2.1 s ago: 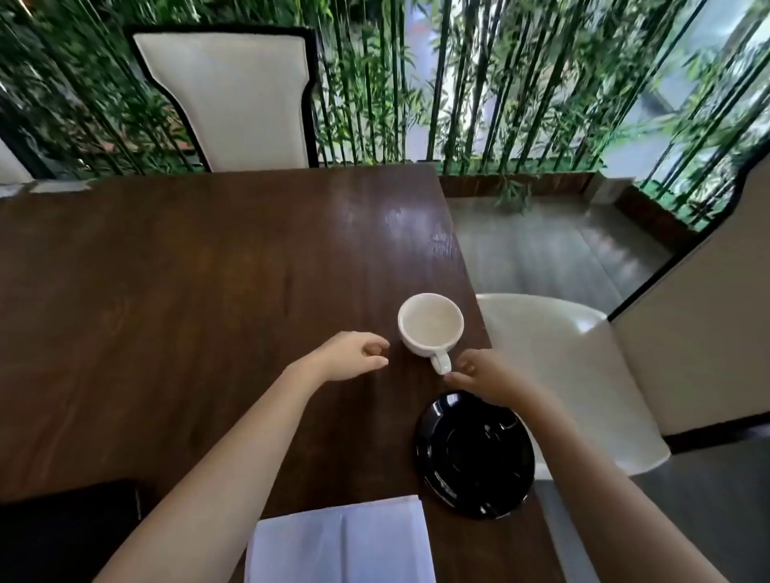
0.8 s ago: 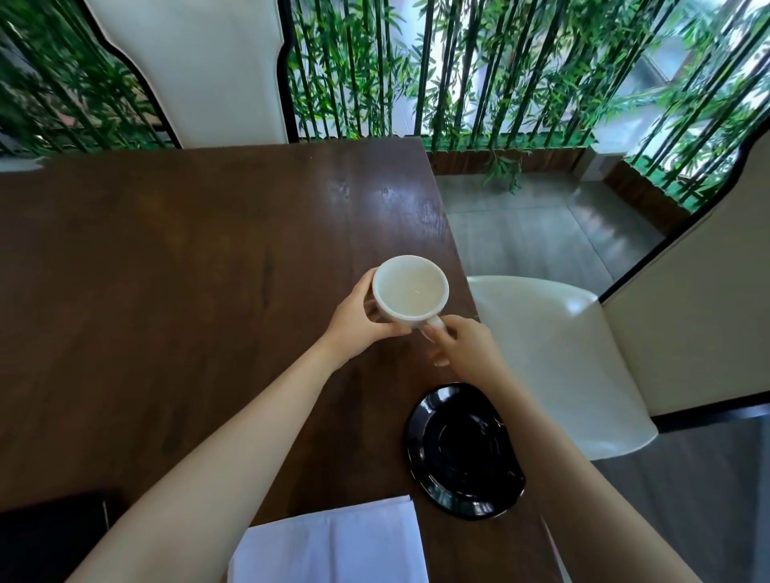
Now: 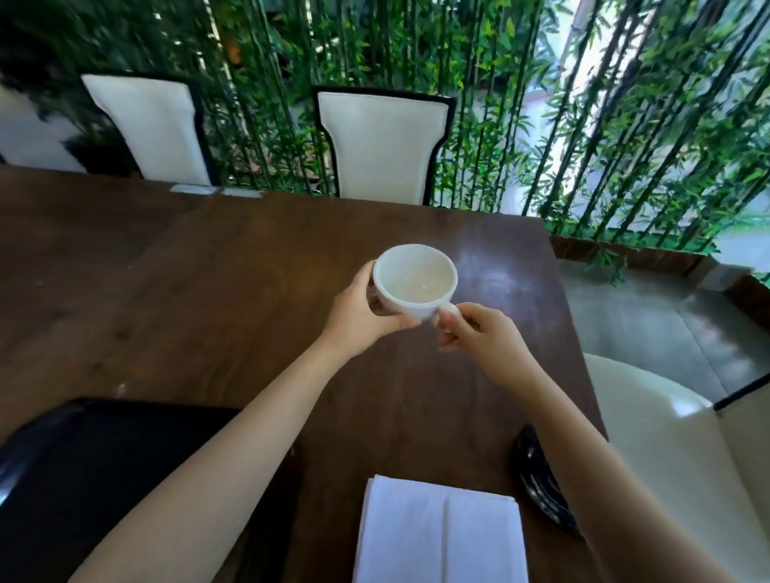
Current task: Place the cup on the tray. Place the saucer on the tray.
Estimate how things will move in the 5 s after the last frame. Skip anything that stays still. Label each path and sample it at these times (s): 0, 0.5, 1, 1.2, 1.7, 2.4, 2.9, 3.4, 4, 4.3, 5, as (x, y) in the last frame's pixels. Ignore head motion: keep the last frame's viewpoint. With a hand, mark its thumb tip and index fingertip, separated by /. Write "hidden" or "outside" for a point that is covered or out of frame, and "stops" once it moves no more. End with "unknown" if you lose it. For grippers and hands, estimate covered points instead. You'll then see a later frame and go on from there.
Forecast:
white cup: (415, 280) (179, 340) (52, 437) (61, 445) (71, 440) (80, 448) stops
left hand: (418, 319)/(388, 261) (194, 385)/(145, 325) (61, 476)/(24, 419) (63, 483)/(37, 428) (74, 478)/(45, 428) (78, 488)/(55, 432) (54, 496)/(28, 436) (81, 478)/(64, 486) (373, 460)/(371, 428) (493, 480)/(482, 449) (548, 457)/(534, 411)
right hand: (440, 307)/(436, 324) (218, 367)/(227, 379) (90, 460)/(91, 469) (89, 474)/(94, 478) (97, 468)/(105, 466) (99, 478)/(108, 477) (117, 491)/(122, 472) (175, 479)/(185, 456) (419, 457)/(422, 429) (547, 486)/(541, 457) (634, 485)/(632, 454)

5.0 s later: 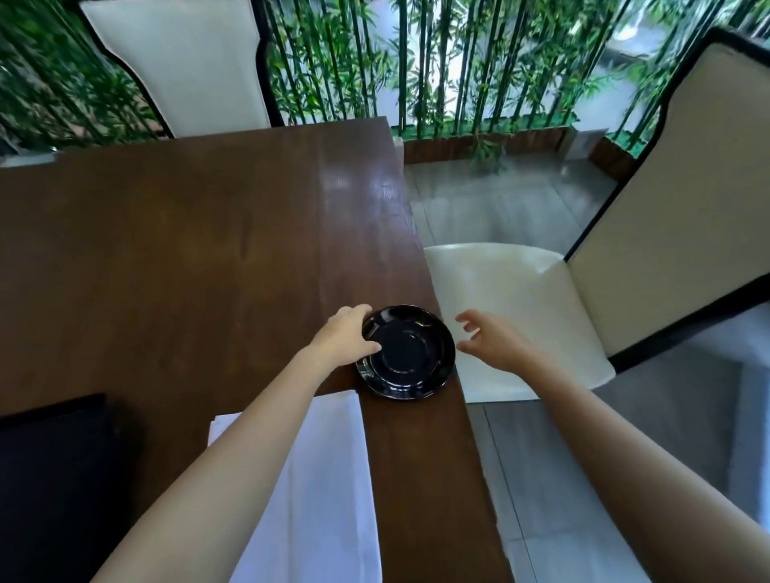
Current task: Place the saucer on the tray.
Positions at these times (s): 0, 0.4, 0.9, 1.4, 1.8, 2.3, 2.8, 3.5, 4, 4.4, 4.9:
black saucer: (404, 352) (404, 353) (399, 353) (338, 330) (202, 362) outside outside outside outside outside outside
left hand: (381, 345)/(370, 307) (360, 344)/(367, 325) (356, 356)/(372, 329) (282, 347)/(300, 313) (120, 399)/(130, 346) outside outside outside outside outside outside
right hand: (455, 344)/(456, 318) (444, 346)/(440, 324) (447, 348)/(433, 322) (389, 324)/(366, 300) (254, 348)/(217, 323) (32, 483)/(5, 457) outside outside outside outside outside

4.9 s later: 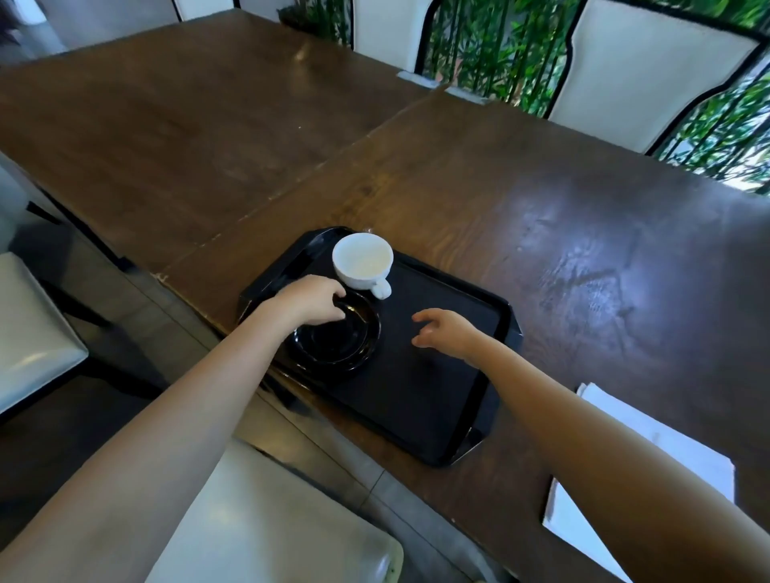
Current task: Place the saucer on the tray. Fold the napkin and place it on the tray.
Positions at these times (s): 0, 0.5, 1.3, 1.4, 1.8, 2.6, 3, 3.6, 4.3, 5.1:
white napkin: (644, 469) (644, 469) (644, 469) (646, 497) (642, 478) (684, 480) (696, 484) (681, 440) (664, 437) (665, 439)
left hand: (344, 312)/(345, 293) (536, 354)/(534, 335) (624, 465)/(605, 424) (619, 463)/(607, 421) (617, 439)/(628, 405) (663, 563)/(667, 521) (618, 494)/(625, 485) (612, 378)/(610, 386) (600, 388)/(593, 372) (626, 408)/(608, 371)
right hand: (412, 339)/(412, 317) (586, 375)/(581, 358) (635, 497)/(633, 459) (659, 493)/(663, 454) (742, 504)/(711, 463) outside outside (760, 436)/(742, 434) (746, 433)/(749, 426) (661, 423)/(662, 390)

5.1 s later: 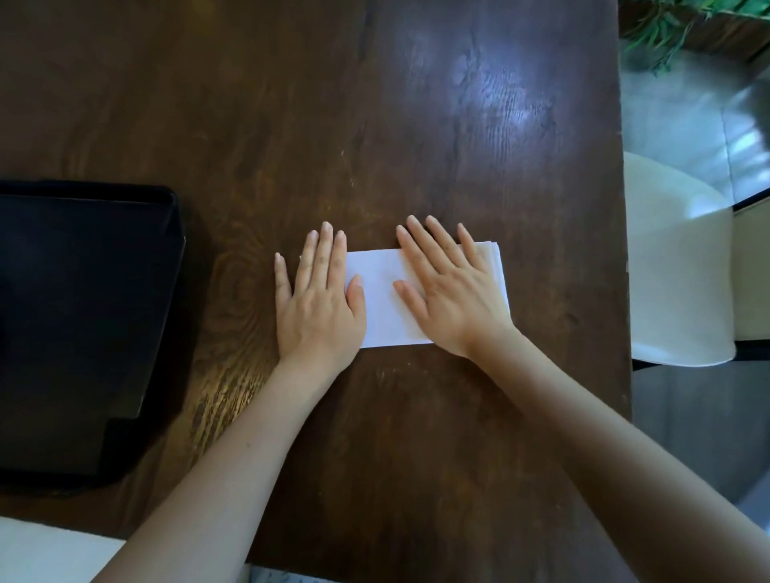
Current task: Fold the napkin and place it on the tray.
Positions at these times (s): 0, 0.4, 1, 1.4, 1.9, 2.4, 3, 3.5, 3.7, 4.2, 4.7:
white napkin: (403, 297) (400, 296) (417, 295) (415, 316) (421, 331) (451, 370) (442, 398) (407, 309) (412, 302) (416, 296) (405, 347)
left hand: (356, 276)/(334, 234) (363, 277)/(337, 231) (368, 276)/(344, 227) (492, 404)/(478, 341) (472, 441)/(455, 392) (476, 422)/(471, 407) (413, 237)/(429, 257) (383, 213)/(376, 195) (415, 330)/(417, 292) (421, 380)/(416, 316) (345, 340)/(359, 333)
right hand: (401, 276)/(406, 228) (410, 272)/(435, 220) (460, 273)/(452, 225) (514, 339)/(482, 307) (515, 355)/(506, 351) (541, 402)/(523, 377) (489, 295)/(489, 304) (442, 218)/(438, 224) (441, 214)/(433, 216) (438, 208)/(422, 202) (422, 364)/(410, 348)

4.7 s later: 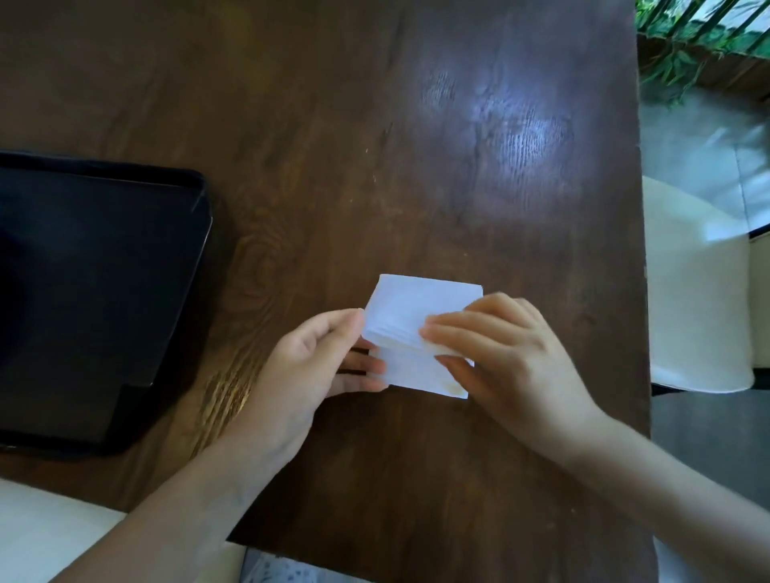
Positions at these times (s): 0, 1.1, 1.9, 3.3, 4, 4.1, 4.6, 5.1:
white napkin: (421, 331) (430, 332) (438, 325) (439, 329) (444, 334) (442, 334) (425, 266) (492, 139)
left hand: (364, 315)/(376, 316) (407, 392)/(404, 367) (454, 335)/(449, 302) (438, 335)/(402, 281) (438, 346)/(397, 275) (434, 365)/(412, 300) (358, 242)/(402, 248) (428, 80)/(476, 82)
right hand: (438, 348)/(427, 331) (478, 365)/(477, 357) (493, 370)/(483, 346) (454, 297)/(457, 252) (469, 291)/(463, 272) (469, 299)/(462, 275) (511, 265)/(493, 263) (643, 126)/(541, 161)

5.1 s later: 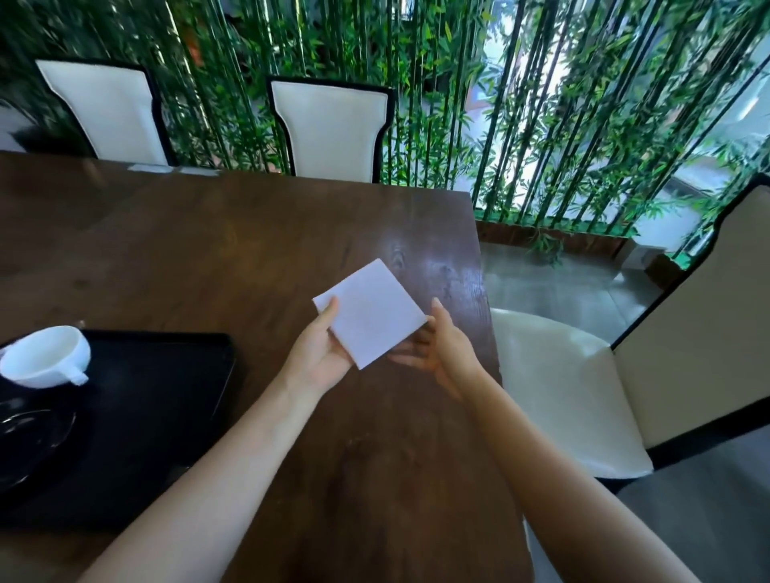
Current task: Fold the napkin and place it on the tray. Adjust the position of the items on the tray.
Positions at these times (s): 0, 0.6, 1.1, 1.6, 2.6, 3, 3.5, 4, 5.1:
white cup: (46, 357) (46, 357) (46, 357) (46, 357) (46, 357) (46, 357) (61, 358) (77, 352) (63, 348)
white napkin: (371, 313) (311, 336) (168, 391) (116, 418) (138, 416) stops
left hand: (345, 296)/(366, 293) (275, 337)/(282, 331) (126, 409)/(135, 401) (79, 439)/(91, 431) (93, 446)/(95, 443) outside (6, 361)/(20, 353) (35, 360)/(49, 355) outside
right hand: (425, 304)/(396, 318) (348, 315)/(339, 315) (209, 363)/(193, 359) (156, 383)/(149, 389) (180, 378)/(181, 388) (131, 326)/(153, 326) (64, 373)/(90, 371) (99, 362)/(107, 359) (71, 417)/(83, 402)

